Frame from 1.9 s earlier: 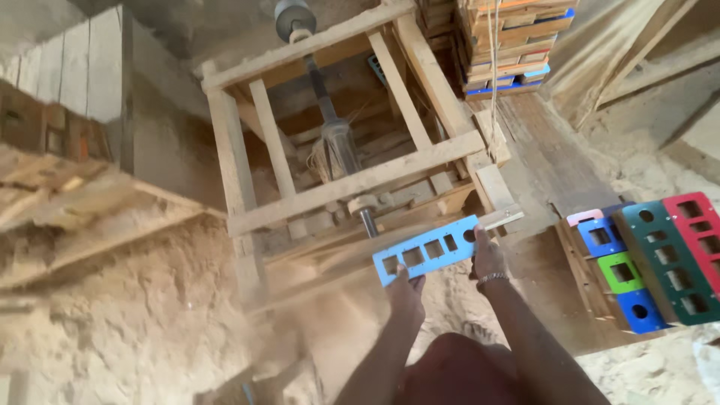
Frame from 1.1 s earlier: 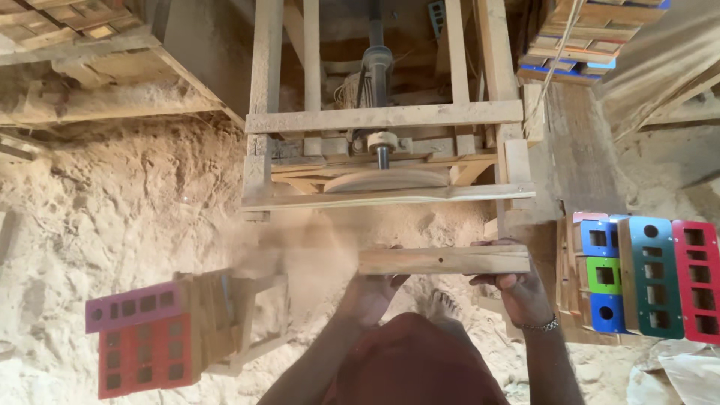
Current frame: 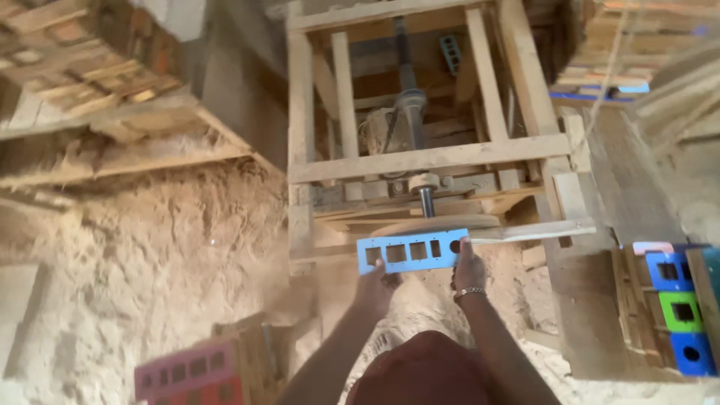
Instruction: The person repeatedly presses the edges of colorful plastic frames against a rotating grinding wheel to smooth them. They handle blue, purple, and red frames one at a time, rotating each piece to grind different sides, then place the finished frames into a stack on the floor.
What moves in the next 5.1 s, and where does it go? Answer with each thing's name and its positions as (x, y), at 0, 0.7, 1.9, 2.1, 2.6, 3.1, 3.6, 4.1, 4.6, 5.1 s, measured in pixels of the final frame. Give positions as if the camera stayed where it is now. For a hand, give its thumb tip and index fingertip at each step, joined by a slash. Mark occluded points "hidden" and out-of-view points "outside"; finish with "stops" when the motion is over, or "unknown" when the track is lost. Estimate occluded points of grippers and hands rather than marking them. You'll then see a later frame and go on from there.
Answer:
light blue frame with cutouts on a wooden box: (413, 251) (506, 242) (448, 308) (437, 296) (440, 290) (473, 288) (506, 288) (583, 330) (565, 328) (469, 285)
left hand: (382, 259)/(386, 258) (472, 246)/(474, 246) (433, 289)/(439, 282) (417, 271)/(430, 274) (423, 263)/(432, 270) (455, 260)/(462, 267) (493, 265)/(496, 275) (569, 352)/(558, 312) (543, 335)/(526, 302) (431, 278)/(434, 268)
right hand: (468, 236)/(456, 266) (567, 227)/(553, 252) (459, 276)/(447, 281) (446, 265)/(429, 274) (430, 274)/(442, 264) (462, 287)/(479, 258) (516, 255)/(498, 273) (542, 298)/(538, 302) (557, 289)/(525, 301) (517, 270)/(523, 255)

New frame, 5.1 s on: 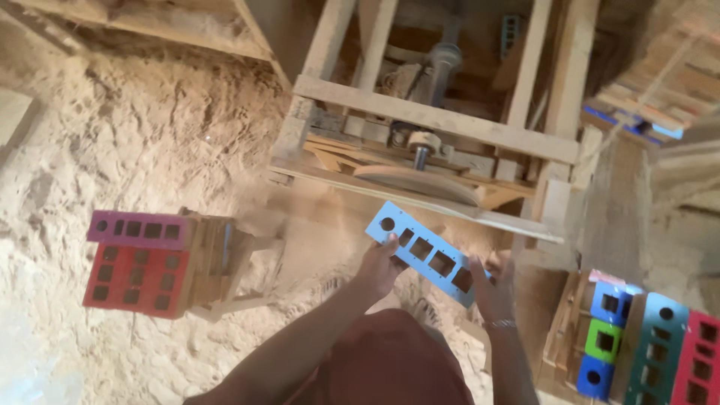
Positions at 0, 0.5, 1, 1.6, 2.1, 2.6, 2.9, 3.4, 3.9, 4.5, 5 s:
light blue frame with cutouts on a wooden box: (428, 253) (430, 228) (412, 242) (402, 244) (393, 267) (381, 241) (381, 239) (361, 216) (421, 253) (417, 240) (431, 231)
left hand: (395, 235)/(402, 228) (402, 209)/(410, 205) (397, 207)/(407, 211) (395, 212)/(401, 212) (382, 259)/(378, 233) (341, 266)/(350, 267) (348, 256)/(353, 260) (321, 210)/(326, 214) (382, 226)/(387, 221) (391, 200)/(406, 205) (396, 200)/(409, 202)
right hand: (476, 253)/(487, 245) (475, 234)/(459, 245) (450, 265)/(431, 276) (430, 275)/(407, 284) (421, 244)/(420, 239) (413, 205)/(407, 218) (416, 201)/(412, 221) (405, 217)/(401, 222) (459, 267)/(455, 268) (450, 255)/(438, 260) (467, 240)/(457, 257)

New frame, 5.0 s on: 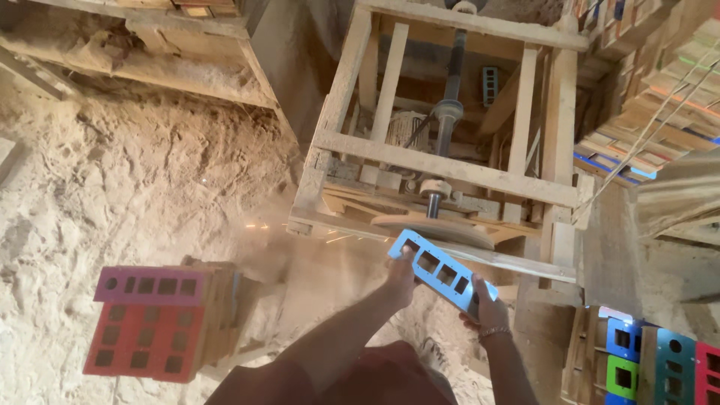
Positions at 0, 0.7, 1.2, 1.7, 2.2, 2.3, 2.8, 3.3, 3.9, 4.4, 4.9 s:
light blue frame with cutouts on a wooden box: (442, 273) (417, 303) (392, 292) (386, 278) (400, 288) (416, 302) (429, 289) (414, 253) (411, 240) (453, 254) (506, 259)
left hand: (408, 244)/(419, 245) (412, 286)/(398, 253) (359, 310)/(369, 310) (355, 282)/(360, 293) (369, 309)/(367, 290) (378, 329)/(381, 307) (391, 306)/(390, 299) (381, 255)/(379, 251) (382, 237)/(383, 241) (424, 251)/(426, 253) (479, 253)/(481, 258)
right hand: (478, 281)/(469, 298) (434, 299)/(441, 278) (425, 259)/(413, 265) (421, 248)/(420, 261) (454, 282)/(437, 277) (471, 299)/(452, 288) (488, 301)/(470, 287) (467, 262)/(450, 256) (459, 249)/(447, 254) (505, 262)/(493, 264) (564, 272)/(551, 268)

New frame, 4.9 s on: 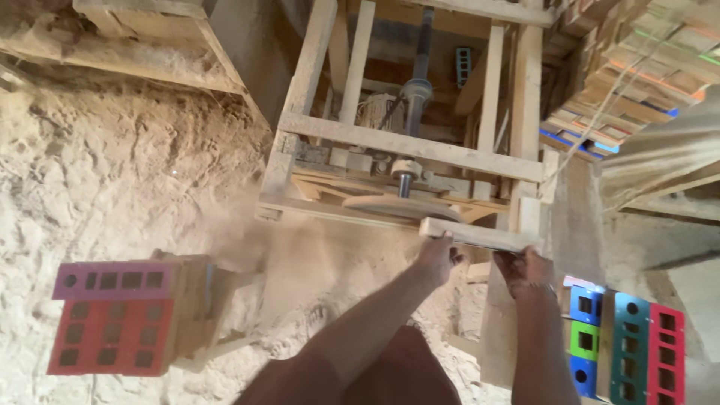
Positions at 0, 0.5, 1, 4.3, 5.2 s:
light blue frame with cutouts on a wooden box: (477, 235) (611, 373) (637, 359) hidden (608, 321)
purple frame with cutouts on a wooden box: (114, 280) hidden hidden (134, 295) (387, 267)
left hand: (451, 231)/(453, 236) (495, 318)/(506, 313) (429, 305)/(428, 297) (251, 298)/(215, 288) (351, 266)/(353, 263)
right hand: (531, 245)/(520, 242) outside/(634, 383) outside/(559, 401) unknown

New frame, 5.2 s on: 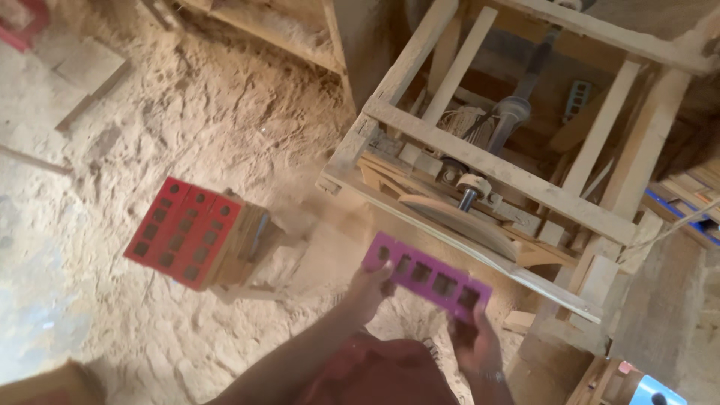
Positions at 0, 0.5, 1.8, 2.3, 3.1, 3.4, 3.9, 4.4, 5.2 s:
purple frame with cutouts on a wooden box: (425, 277) (395, 218) (514, 320) (415, 294) (443, 302) (465, 308) (422, 297) (400, 223) (442, 252)
left hand: (390, 264)/(393, 262) (368, 204)/(370, 206) (444, 305)/(439, 295) (416, 262)/(422, 267) (448, 266)/(452, 278) (471, 272)/(471, 287) (397, 273)/(403, 262) (373, 210)/(378, 207) (416, 246)/(414, 232)
right hand: (478, 306)/(463, 298) (442, 237)/(423, 253) (566, 331)/(562, 332) (442, 270)/(420, 275) (466, 279)/(452, 292) (500, 285)/(471, 298) (464, 300)/(491, 292) (449, 244)/(425, 254) (503, 279)/(474, 290)

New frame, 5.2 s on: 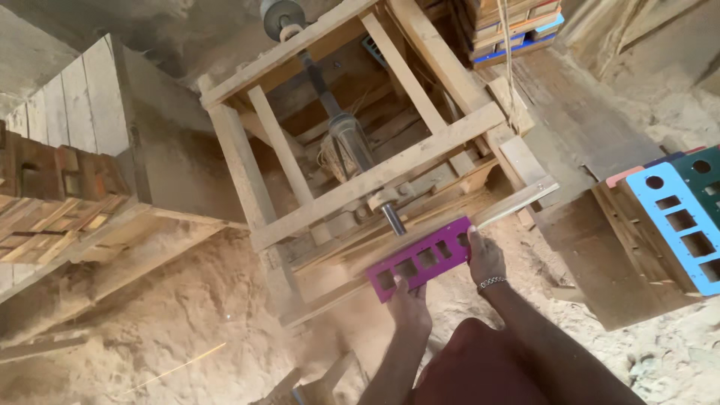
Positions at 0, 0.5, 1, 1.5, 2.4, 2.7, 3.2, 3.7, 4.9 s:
purple frame with cutouts on a wooden box: (421, 259) (460, 232) (468, 309) (416, 304) (483, 278) (516, 267) (447, 273) (438, 293) (448, 323)
left hand: (403, 278)/(390, 269) (433, 254)/(434, 247) (455, 313)/(446, 291) (393, 288)/(409, 288) (460, 260)/(472, 265) (497, 254)/(493, 250) (412, 280)/(414, 269) (407, 275)/(419, 275) (435, 322)/(417, 295)
right hand: (475, 227)/(471, 253) (518, 204)/(502, 222) (465, 287)/(474, 262) (416, 273)/(421, 291) (482, 245)/(486, 262) (511, 241)/(514, 254) (493, 251)/(487, 258) (488, 291)/(473, 310) (469, 309)/(466, 275)

